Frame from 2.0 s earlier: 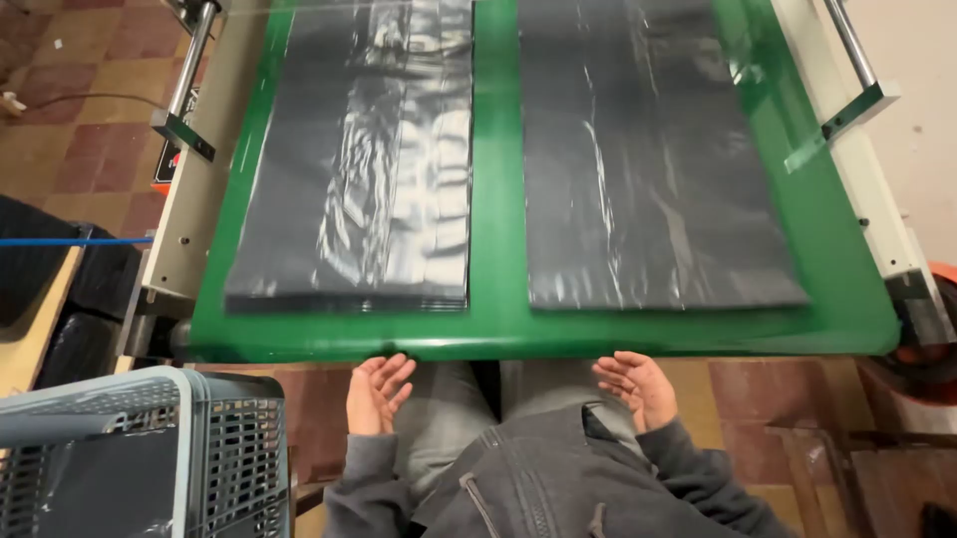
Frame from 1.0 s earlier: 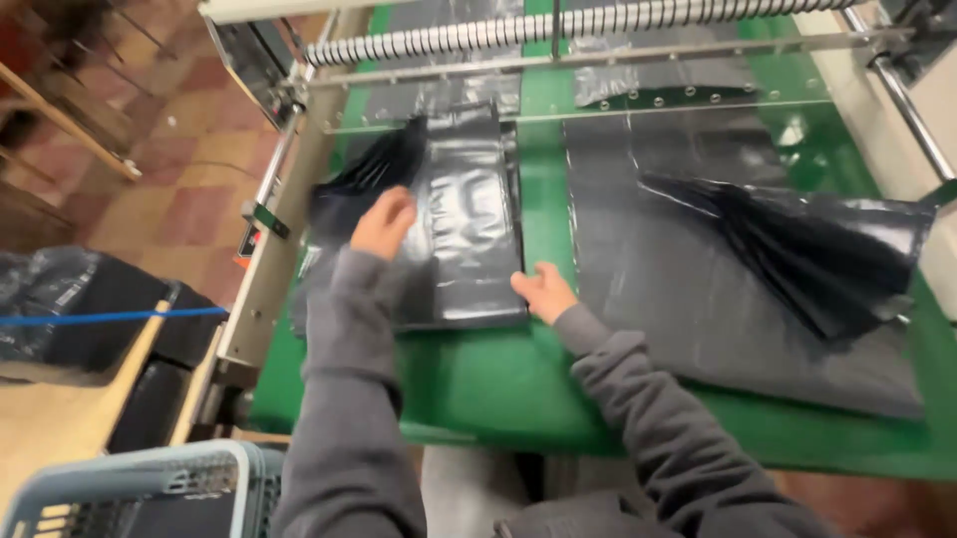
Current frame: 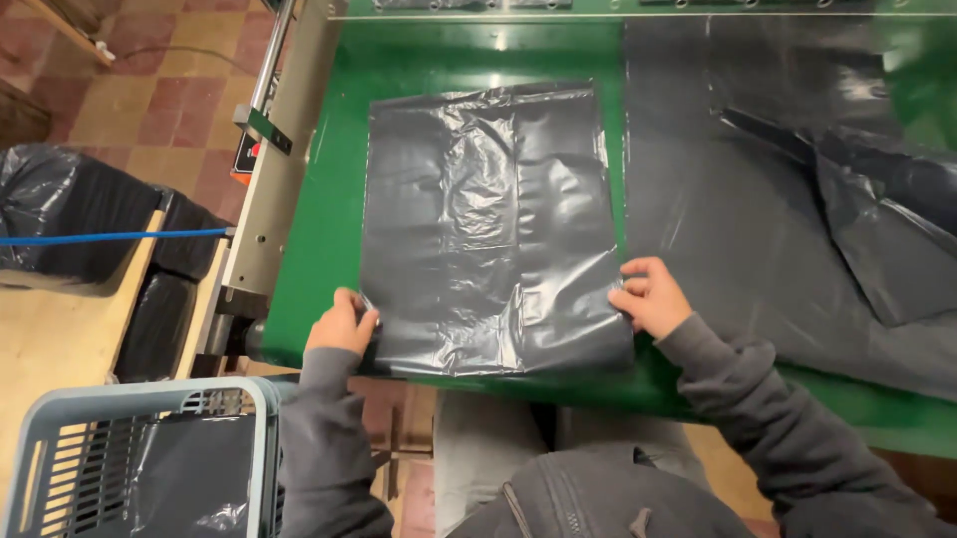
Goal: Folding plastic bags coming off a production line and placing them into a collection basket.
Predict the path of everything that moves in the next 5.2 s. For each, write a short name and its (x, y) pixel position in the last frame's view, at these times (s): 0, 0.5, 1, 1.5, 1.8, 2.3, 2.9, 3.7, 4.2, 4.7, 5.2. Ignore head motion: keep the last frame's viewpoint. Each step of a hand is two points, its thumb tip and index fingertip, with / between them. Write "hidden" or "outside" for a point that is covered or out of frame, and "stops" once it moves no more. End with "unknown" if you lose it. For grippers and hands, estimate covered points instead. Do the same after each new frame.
dark gray plastic bag stack: (493, 232) (498, 223) (510, 241) (502, 309) (502, 335) (508, 356) (491, 360) (480, 323) stops
dark gray plastic bag stack: (785, 202) (785, 202) (785, 202) (785, 202) (785, 202) (785, 202) (785, 202) (831, 346) (740, 243) (730, 213) (699, 207)
left hand: (372, 313)/(354, 312) (414, 267)/(398, 257) (461, 209)/(486, 201) (345, 260)/(347, 254) (429, 427)/(409, 390) (460, 382)/(474, 380) (454, 349)/(437, 352) (705, 282)/(674, 255) (618, 111)/(605, 99) (617, 108)/(602, 97) (735, 137)/(713, 114)
right hand: (614, 297)/(630, 274) (587, 123)/(599, 71) (567, 122)/(565, 103) (603, 380)/(583, 368) (568, 402)/(559, 376) (529, 442)/(513, 427) (793, 444)/(809, 420) outside (931, 175)/outside (889, 104)/(909, 87) (795, 70)/(818, 30)

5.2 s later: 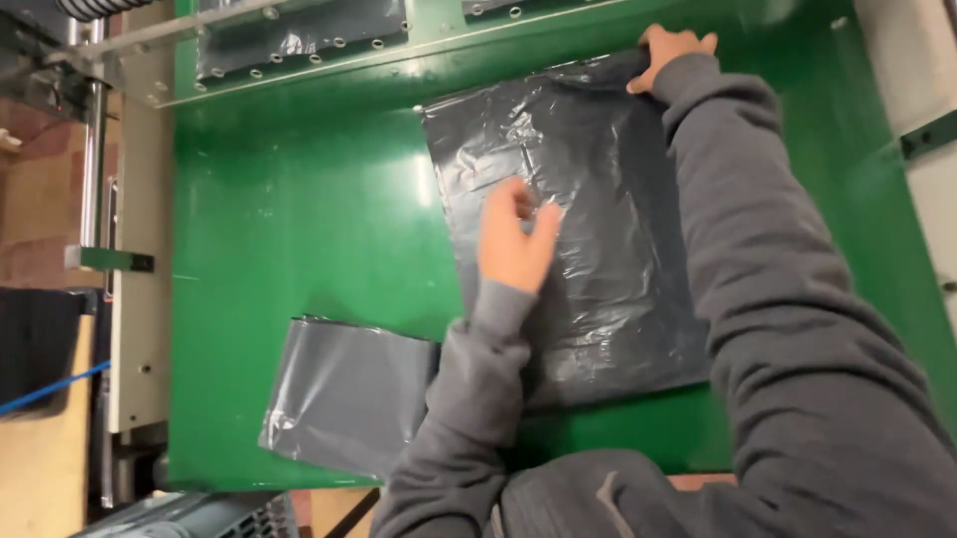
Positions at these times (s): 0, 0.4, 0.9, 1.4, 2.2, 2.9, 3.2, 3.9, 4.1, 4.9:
dark gray plastic bag stack: (583, 232) (593, 227) (616, 277) (630, 289) (719, 315) (706, 325) (431, 364) (392, 449) outside outside
left hand: (541, 208)/(518, 185) (472, 212)/(523, 210) (448, 251)/(458, 257) (567, 459)/(559, 460) (636, 368)/(604, 373) outside/(553, 516) (290, 464)/(270, 462) outside outside outside
right hand: (634, 90)/(647, 46) (664, 115)/(660, 82) (771, 361)/(755, 365) (679, 469)/(652, 432) (825, 414)/(817, 407) (721, 408)/(726, 353) (452, 471)/(448, 447) outside outside outside

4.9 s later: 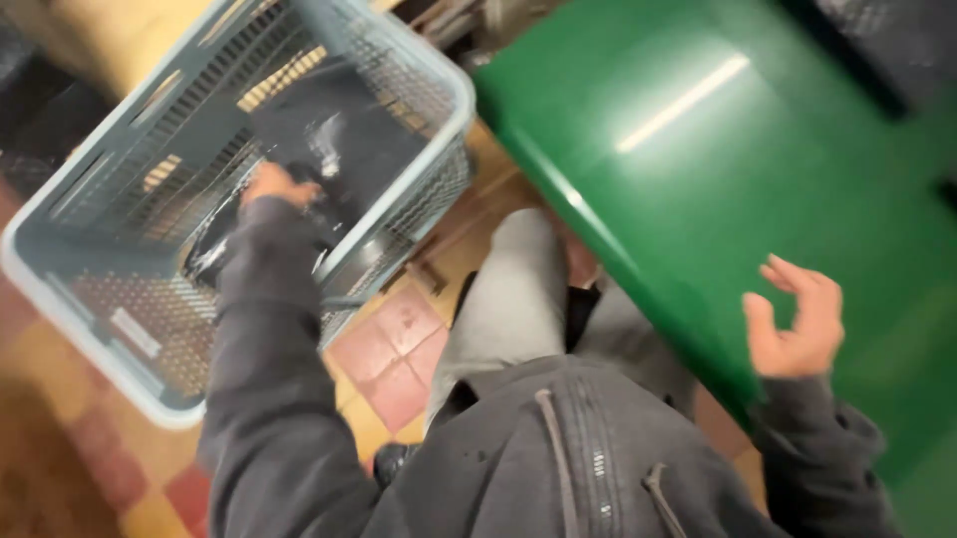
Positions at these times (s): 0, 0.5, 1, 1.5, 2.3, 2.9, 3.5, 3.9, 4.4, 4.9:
dark gray plastic bag stack: (336, 142) (314, 117) stops
dark gray plastic bag stack: hidden (790, 111) (717, 148) (740, 180) (786, 137) (814, 110) (782, 131) (794, 126) (815, 165) (757, 219)
dark gray plastic bag stack: hidden outside (926, 403) (895, 383) (928, 335) outside stops
left hand: (311, 191)/(284, 181) (589, 322)/(579, 336) (531, 248)/(556, 254) (551, 303)/(566, 303) unknown
right hand: (750, 304)/(767, 267) outside outside outside outside (837, 269)/(847, 261) (915, 161)/(941, 161) outside outside (826, 344)/(835, 318)

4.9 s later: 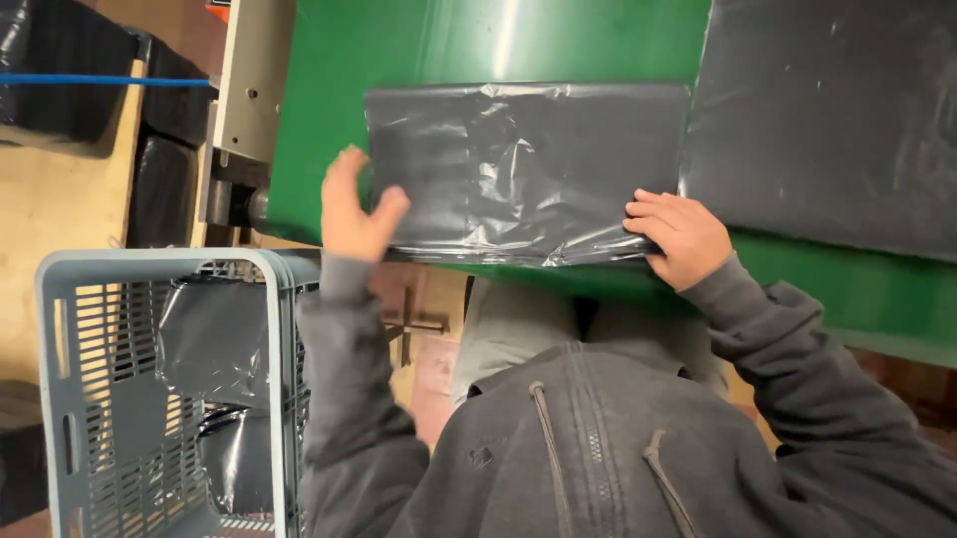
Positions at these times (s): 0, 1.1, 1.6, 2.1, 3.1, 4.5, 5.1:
dark gray plastic bag stack: (526, 172) (486, 180) (459, 143) stops
dark gray plastic bag stack: (830, 120) (830, 120) (864, 51) (892, 85) (866, 11) (948, 204) outside
left hand: (399, 192)/(365, 157) (417, 173)/(396, 180) (664, 142)/(625, 128) (692, 111)/(676, 110) outside (901, 107)/(852, 189) (927, 117)/(897, 98)
right hand: (646, 241)/(627, 220) (680, 215)/(664, 199) outside outside outside (920, 326)/(926, 312) outside

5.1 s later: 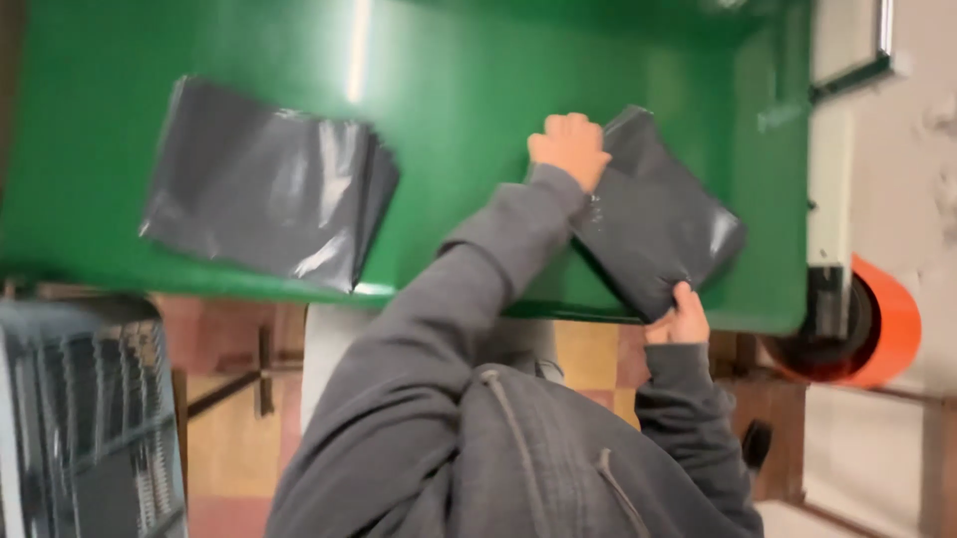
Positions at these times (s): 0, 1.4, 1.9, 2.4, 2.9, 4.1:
dark gray plastic bag stack: (655, 212) (211, 263) outside outside outside outside
left hand: (603, 155)/(584, 140) outside outside outside (172, 470)/(169, 468) (126, 201)/(115, 187)
right hand: (685, 277)/(681, 278) (210, 302)/(181, 281) outside outside outside (681, 173)/(676, 135)

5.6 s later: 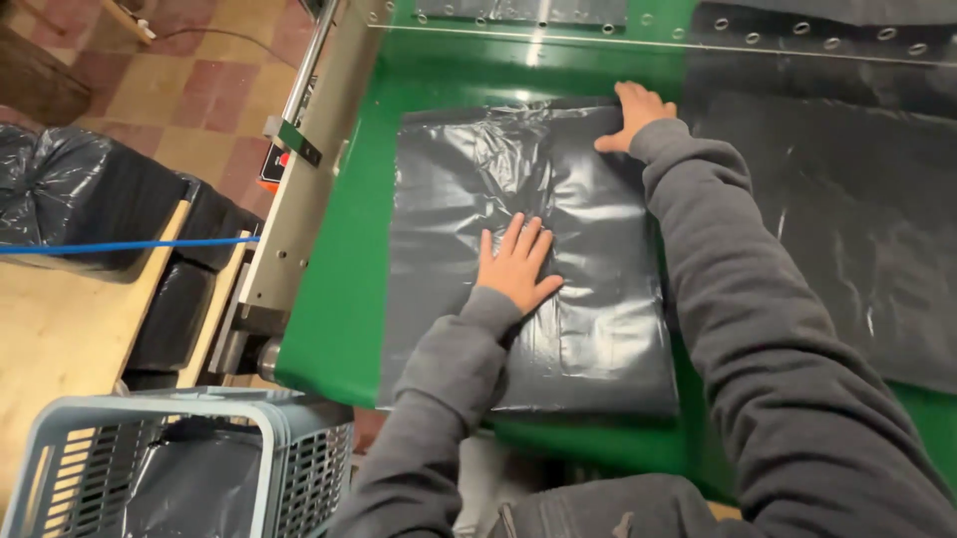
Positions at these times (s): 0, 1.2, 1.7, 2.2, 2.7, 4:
dark gray plastic bag stack: (526, 262) (512, 319) (521, 326) (468, 355) (473, 321) (473, 321)
dark gray plastic bag stack: (837, 217) (837, 217) (837, 217) (837, 217) (774, 307) (741, 245)
left hand: (557, 284)/(543, 233) (411, 436)/(406, 416) (406, 339)/(454, 368) (510, 383)/(494, 356) (662, 384)/(628, 389) (789, 271)/(797, 237)
right hand: (603, 146)/(620, 85) (476, 457)/(465, 405) (571, 422)/(567, 413) outside outside (930, 126)/outside

